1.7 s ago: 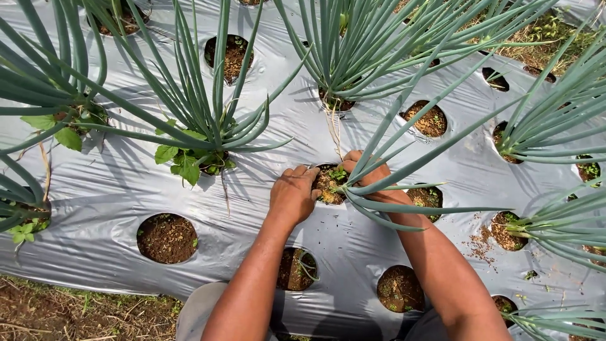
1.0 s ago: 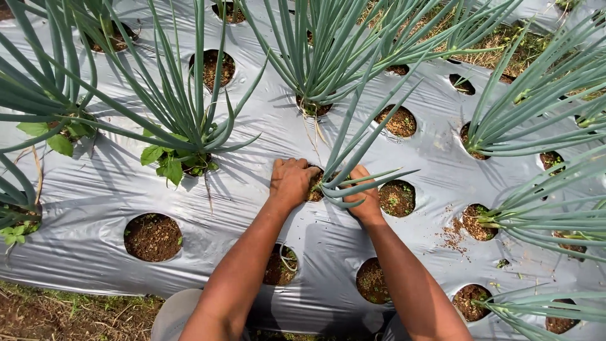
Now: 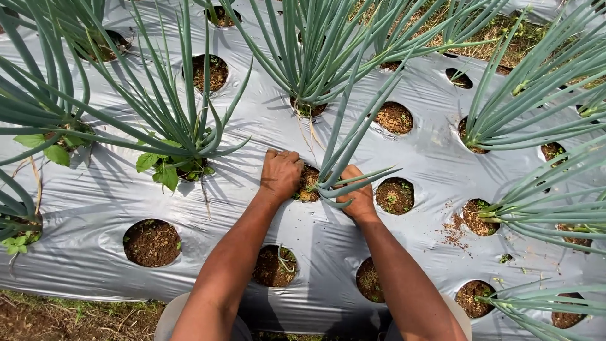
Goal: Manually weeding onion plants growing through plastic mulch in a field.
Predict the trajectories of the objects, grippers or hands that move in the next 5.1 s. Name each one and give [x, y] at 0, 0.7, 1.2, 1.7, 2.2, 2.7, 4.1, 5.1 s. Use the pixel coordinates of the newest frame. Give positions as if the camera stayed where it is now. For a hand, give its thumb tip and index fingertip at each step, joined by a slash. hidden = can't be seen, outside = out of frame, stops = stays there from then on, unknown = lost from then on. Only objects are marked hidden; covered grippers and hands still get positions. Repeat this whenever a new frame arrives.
tuft of tiny weed seedlings: [310, 188] [310, 188] [310, 188] [310, 188] [310, 188] [321, 195] outside hidden
left hand: [299, 168]/[298, 170] [288, 169]/[288, 173] [281, 173]/[281, 172] [289, 178]/[290, 180] [292, 188]/[291, 188] [308, 188]/[305, 188] outside [183, 317]/[177, 316]
right hand: [333, 183]/[336, 190] [338, 183]/[340, 181] [337, 183]/[341, 180] [337, 185]/[340, 180] [337, 182]/[339, 177] [325, 197]/[331, 191] outside [178, 243]/[183, 239]

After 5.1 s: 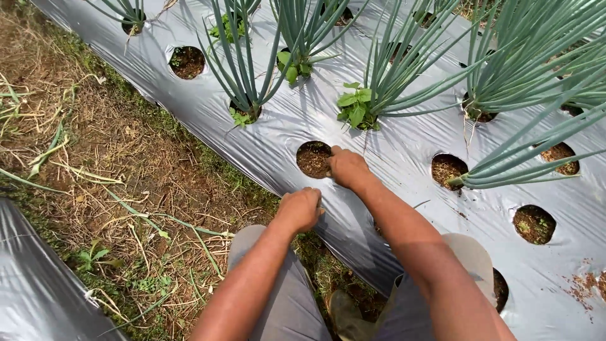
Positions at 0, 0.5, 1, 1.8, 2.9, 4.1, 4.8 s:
left hand: [321, 213]/[315, 211] [289, 207]/[284, 201] [284, 204]/[289, 195] [343, 143]/[341, 132] [361, 123]/[357, 126] [352, 134]/[347, 120] [377, 102]/[361, 97]
right hand: [329, 165]/[331, 165] [310, 212]/[313, 208] [293, 225]/[301, 228] [376, 131]/[380, 122] [378, 131]/[384, 133] [379, 129]/[388, 128] [382, 109]/[384, 110]

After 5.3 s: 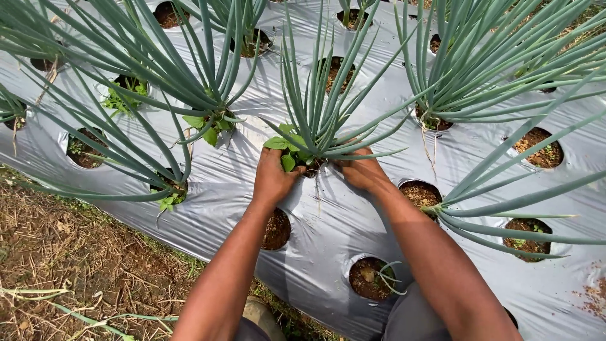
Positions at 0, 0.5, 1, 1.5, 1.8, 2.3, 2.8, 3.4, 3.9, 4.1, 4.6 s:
broad-leaved green weed: [289, 147] [289, 147] [289, 147] [289, 147] [289, 147] [289, 147] [294, 156] [296, 150] [292, 159] [251, 152] [288, 126]
left hand: [301, 174]/[285, 150] [292, 185]/[278, 167] [276, 197]/[263, 172] [291, 191]/[282, 173] [289, 183]/[285, 173] [282, 169]/[280, 162] [280, 171]/[279, 165] [288, 174]/[296, 172] [294, 182]/[293, 175] [280, 168]/[278, 169] [293, 156]/[297, 145]
right hand: [330, 163]/[330, 161] [313, 255]/[318, 249] [317, 204]/[324, 197] [322, 181]/[331, 179] [323, 176]/[332, 175] [324, 165]/[331, 164] [323, 169]/[332, 165] [319, 163]/[331, 166] stops

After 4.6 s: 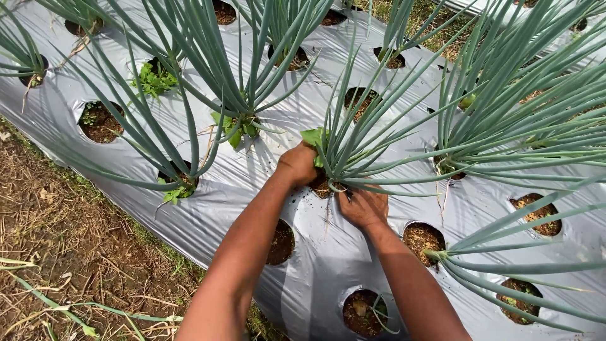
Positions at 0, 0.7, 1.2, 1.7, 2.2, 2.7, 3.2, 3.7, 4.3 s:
broad-leaved green weed: [313, 142] [316, 153] [267, 147] [309, 165] [301, 290] outside hidden hidden hidden
left hand: [310, 171]/[316, 162] [318, 165]/[317, 166] [293, 168]/[287, 169] [308, 182]/[303, 172] [280, 320]/[284, 320] [331, 270]/[319, 242] [331, 196]/[328, 181] [313, 197]/[321, 192] [307, 186]/[314, 173]
right hand: [338, 187]/[348, 189] [338, 185]/[345, 185] [338, 188]/[346, 188] [339, 189]/[346, 187] [337, 195]/[339, 192] [335, 219]/[342, 220] [341, 199]/[341, 206] [345, 194]/[344, 206] [354, 180]/[352, 179]

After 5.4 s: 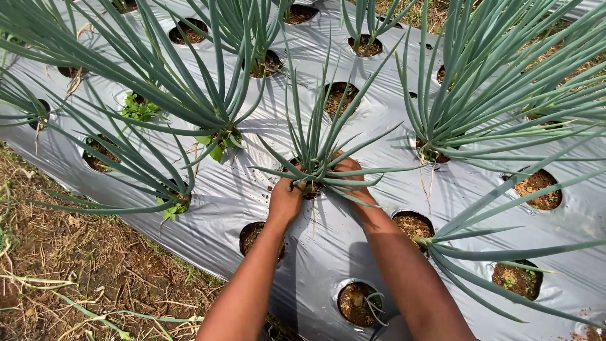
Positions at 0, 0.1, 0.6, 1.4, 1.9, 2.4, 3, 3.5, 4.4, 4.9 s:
green onion leaf piece: hidden hidden hidden hidden [289, 166] [300, 224] [314, 292] hidden hidden hidden
dry tan onion leaves: [427, 180] [427, 180] [427, 180] [427, 180] [427, 180] [427, 180] [427, 180] [427, 180] [412, 151] [404, 136]
left hand: [297, 185]/[302, 170] [300, 184]/[301, 167] [296, 172]/[298, 161] [299, 175]/[299, 173] [298, 189]/[298, 175] [309, 189]/[309, 185] [289, 298]/[284, 298] [312, 305]/[316, 307] [418, 148]/[416, 152] [401, 139]/[403, 138]
right hand: [329, 162]/[324, 157] [336, 159]/[330, 154] [362, 154]/[365, 158] [360, 160]/[360, 153] [348, 164]/[355, 158] [342, 165]/[344, 159] [317, 262]/[318, 260] outside [440, 149]/[448, 158] [437, 151]/[441, 157]

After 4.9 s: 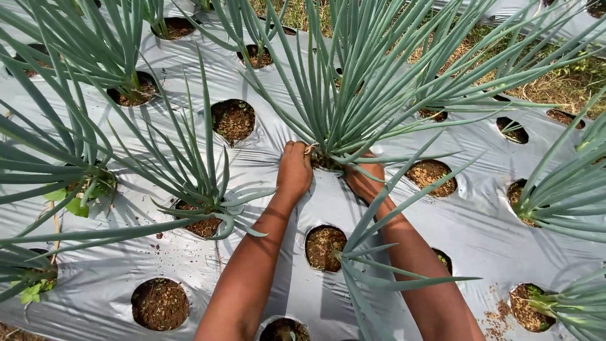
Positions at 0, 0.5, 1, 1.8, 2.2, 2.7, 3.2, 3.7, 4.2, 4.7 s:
dry tan onion leaves: [309, 149] [318, 157] [327, 156] [282, 140] [318, 149] [314, 152] [319, 156] [316, 156] [315, 161] [321, 154]
left hand: [305, 154]/[307, 151] [315, 162]/[315, 153] [321, 157]/[315, 153] [282, 134]/[284, 135] [309, 154]/[309, 147] [312, 156]/[309, 152] [316, 157]/[307, 159] [309, 162]/[309, 155] [321, 161]/[312, 164] [312, 164]/[311, 161]
right hand: [343, 159]/[350, 164] [324, 165]/[336, 162] [346, 157]/[344, 166] [363, 157]/[365, 162] [364, 156]/[371, 149] [376, 154]/[372, 147] [362, 148]/[360, 148] [349, 159]/[348, 154] [345, 169]/[345, 156] [337, 167]/[331, 154]

